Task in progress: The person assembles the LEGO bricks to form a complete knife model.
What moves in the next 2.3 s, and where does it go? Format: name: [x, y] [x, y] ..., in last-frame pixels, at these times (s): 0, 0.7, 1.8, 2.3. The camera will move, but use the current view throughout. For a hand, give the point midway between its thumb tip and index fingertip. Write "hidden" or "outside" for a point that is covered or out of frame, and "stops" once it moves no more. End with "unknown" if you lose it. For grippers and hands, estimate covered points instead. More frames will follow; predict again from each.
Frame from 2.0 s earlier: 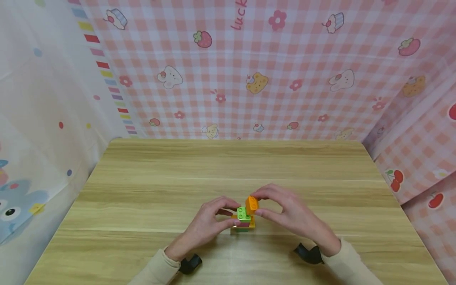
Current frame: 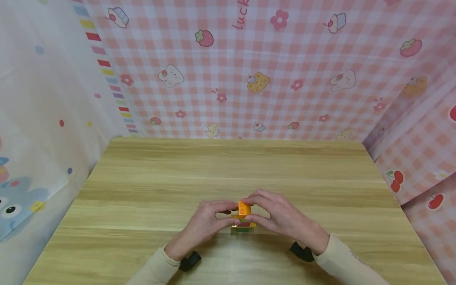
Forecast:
orange LEGO brick: [244, 209] [244, 210] [243, 200] [241, 187]
green, yellow and purple LEGO stack: [244, 224] [244, 225] [243, 220] [241, 213]
left hand: [240, 212] [240, 212] [230, 197] unknown
right hand: [242, 209] [242, 211] [244, 199] [242, 185]

